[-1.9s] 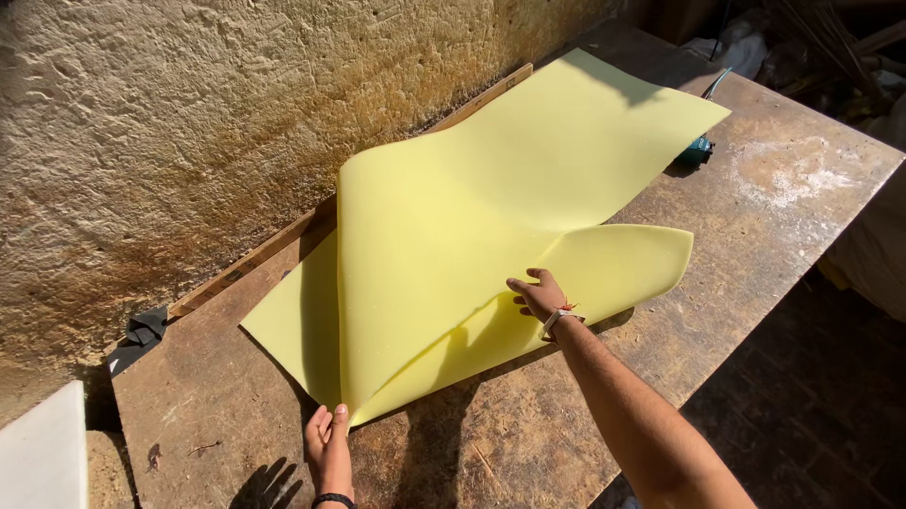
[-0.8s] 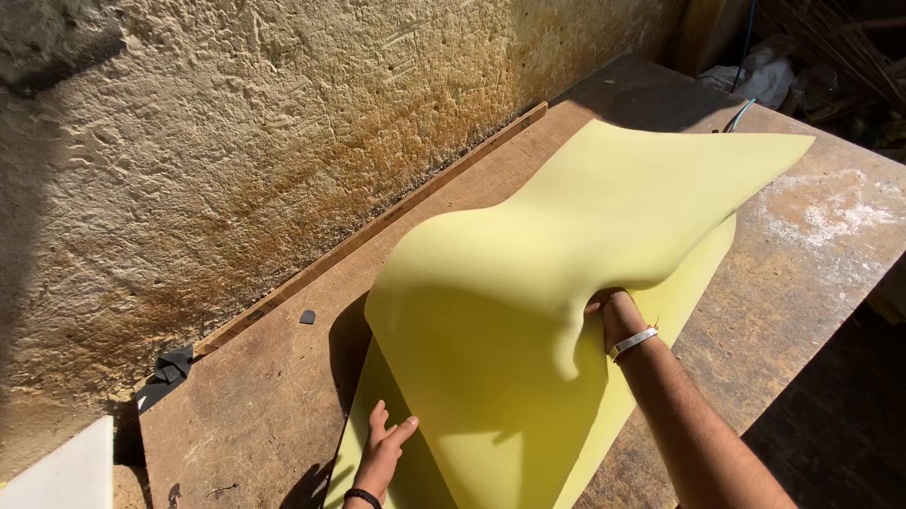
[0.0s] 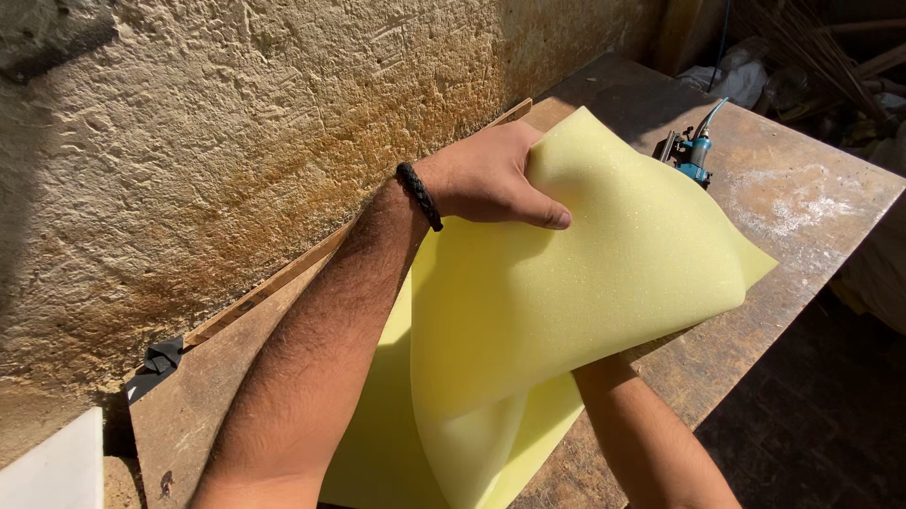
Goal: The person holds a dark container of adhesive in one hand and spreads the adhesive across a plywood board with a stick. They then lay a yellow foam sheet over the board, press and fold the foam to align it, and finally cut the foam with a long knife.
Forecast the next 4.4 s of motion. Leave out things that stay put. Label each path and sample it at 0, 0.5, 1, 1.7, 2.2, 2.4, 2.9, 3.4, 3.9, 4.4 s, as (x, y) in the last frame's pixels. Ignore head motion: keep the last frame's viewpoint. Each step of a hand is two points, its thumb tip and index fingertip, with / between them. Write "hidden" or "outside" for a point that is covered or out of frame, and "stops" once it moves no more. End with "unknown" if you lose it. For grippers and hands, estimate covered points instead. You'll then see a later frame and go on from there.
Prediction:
large yellow foam sheet: (552, 290) (435, 210) (452, 439) outside outside outside outside outside outside outside
left hand: (564, 225)/(572, 194) (449, 468)/(466, 456) outside outside outside outside outside outside outside outside
right hand: (562, 253)/(543, 242) (552, 333)/(537, 317) outside outside outside outside unknown

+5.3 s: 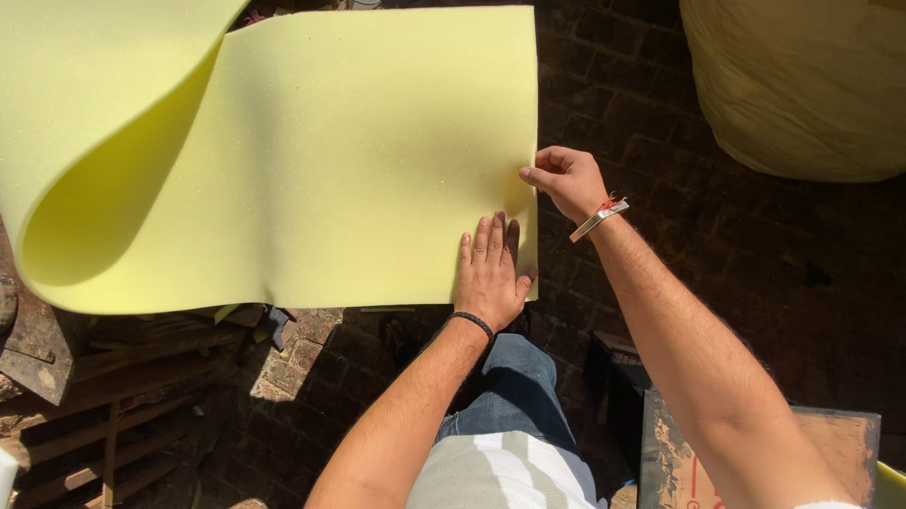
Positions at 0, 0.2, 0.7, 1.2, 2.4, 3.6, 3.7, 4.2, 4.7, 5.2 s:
large yellow foam sheet: (248, 156) (249, 137) (266, 133) (265, 138) (188, 176) (231, 155) (233, 152) (237, 147) (239, 135) (246, 156)
left hand: (531, 269)/(509, 219) (531, 270)/(511, 223) (535, 277)/(517, 228) (546, 249)/(522, 200) (186, 236)/(202, 220) (326, 324)/(327, 334) (331, 265)/(330, 248) (351, 241)/(317, 198) (352, 184)/(320, 143) (347, 183)/(314, 145)
right hand: (521, 171)/(526, 162) (525, 77)/(537, 53) (523, 32)/outside (525, 45)/(543, 4) (411, 251)/(437, 213) (323, 228)/(331, 181) (325, 225)/(327, 179) (310, 115)/(314, 71) (481, 119)/(519, 70) (482, 257)/(524, 218)

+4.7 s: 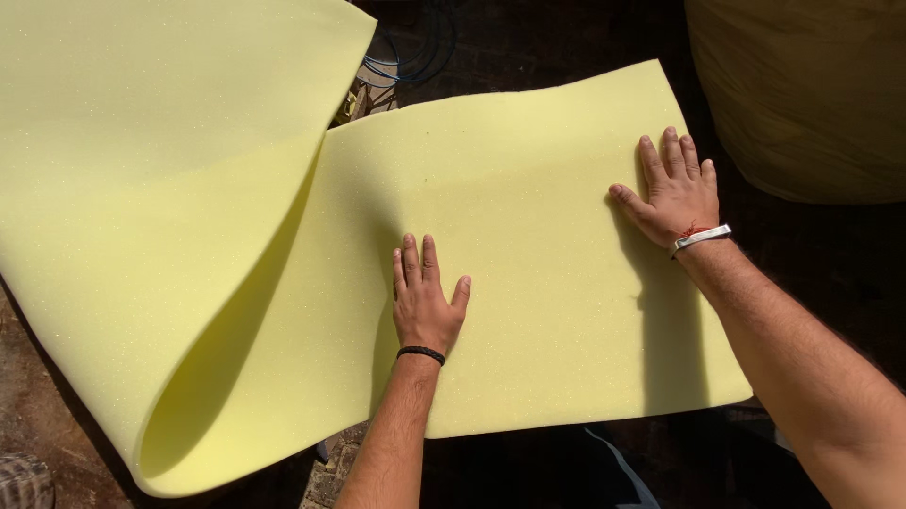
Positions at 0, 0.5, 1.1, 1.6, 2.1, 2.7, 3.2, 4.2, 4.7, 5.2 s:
large yellow foam sheet: (333, 240) (366, 271) (365, 303) (387, 299) (367, 313) (379, 311) (354, 270) (354, 262) (381, 289) (363, 264)
left hand: (464, 277)/(423, 237) (457, 276)/(418, 239) (504, 377)/(475, 335) (426, 395)/(401, 365) (540, 414)/(511, 359) (528, 408)/(504, 359) (477, 374)/(435, 340) (468, 328)/(413, 299) (446, 337)/(413, 317) (403, 394)/(409, 396)
right hand: (610, 192)/(640, 137) (639, 342)/(679, 292) (635, 336)/(659, 286) (628, 325)/(652, 272) (695, 353)/(670, 321) (732, 369)/(725, 358) (621, 318)/(620, 284) (542, 450)/(555, 457) (495, 376)/(494, 362) (614, 263)/(595, 232)

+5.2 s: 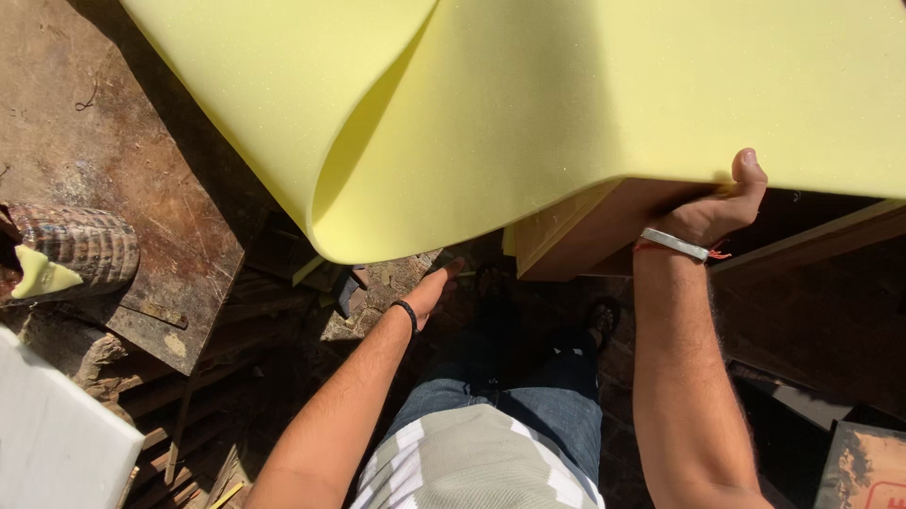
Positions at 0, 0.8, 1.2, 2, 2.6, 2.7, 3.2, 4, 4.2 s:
large yellow foam sheet: (474, 106) (501, 87) (501, 67) outside outside stops
plywood box: (665, 226) (669, 284) (392, 205) (585, 101) (592, 113) stops
left hand: (453, 264)/(451, 272) (481, 195)/(495, 189) (377, 159)/(426, 143) outside (593, 210)/(586, 199) (550, 227)/(546, 217) (436, 277)/(432, 257) (164, 319)/(186, 302) (116, 291)/(154, 276)
right hand: (746, 158)/(721, 134) (795, 214)/(750, 176) (765, 263)/(718, 250) outside outside outside (707, 59)/(645, 91) (100, 208)/(93, 191) (12, 255)/outside

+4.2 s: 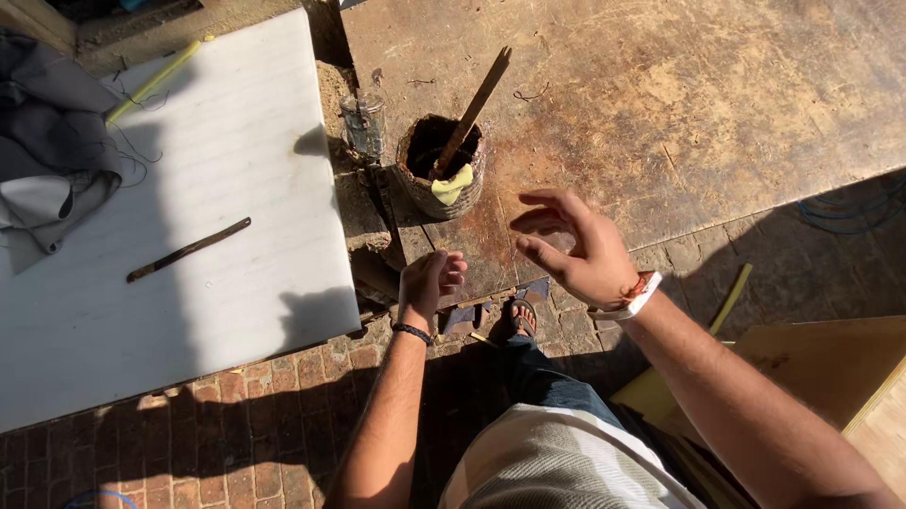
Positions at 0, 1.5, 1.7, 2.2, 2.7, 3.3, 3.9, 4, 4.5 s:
dark crusted adhesive can: (440, 167) (605, 207) (621, 222) (633, 225) (826, 328) outside (879, 378) (868, 372) (813, 360)
wooden glue stick: (473, 110) (688, 235) (697, 261) (672, 294) outside outside outside outside outside
left hand: (443, 250)/(461, 256) (585, 220)/(579, 248) (600, 233)/(595, 260) (617, 243)/(610, 269) (777, 327)/(750, 356) (889, 417)/(849, 442) (848, 384)/(812, 407) (839, 378)/(804, 401) (785, 369)/(761, 395)
right hand: (531, 242)/(528, 209) (750, 299)/(750, 302) (736, 351)/(750, 343) (692, 394)/(697, 383) outside outside outside outside outside

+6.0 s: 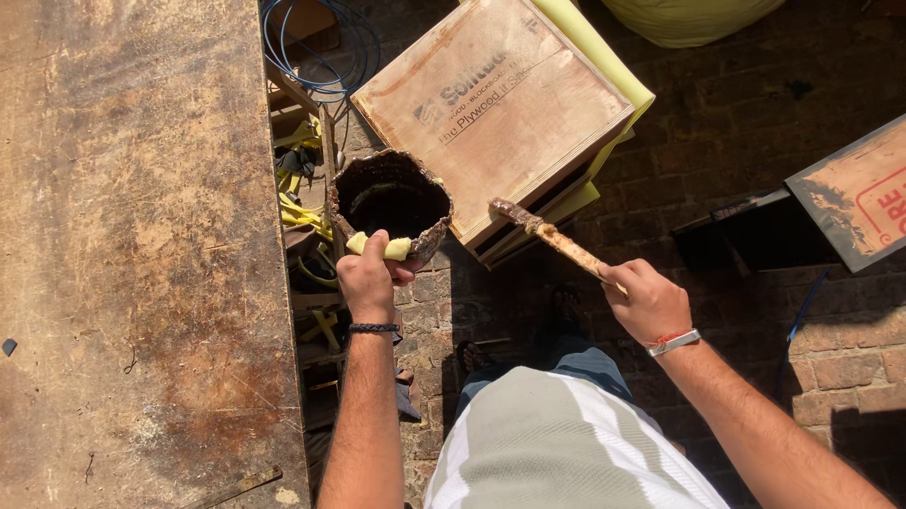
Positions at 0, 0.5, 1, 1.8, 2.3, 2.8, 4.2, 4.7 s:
dark crusted adhesive can: (389, 209) (424, 170) (433, 155) (386, 182) (360, 219) (368, 215) (386, 186) (356, 212)
wooden glue stick: (555, 240) (634, 171) (596, 67) (614, 114) (422, 98) (494, 167) (605, 194) (457, 99)
left hand: (380, 234)/(400, 250) (413, 194)/(431, 209) (424, 179)/(443, 198) (380, 209)/(403, 222) (356, 245)/(383, 256) (362, 237)/(388, 247) (374, 211)/(395, 224) (351, 236)/(377, 249)
right hand: (608, 281)/(608, 270) (667, 227)/(674, 215) (642, 108)/(641, 96) (651, 158)/(660, 135) (469, 108)/(472, 101) (562, 155)/(560, 147) (661, 221)/(657, 211) (501, 117)/(499, 118)

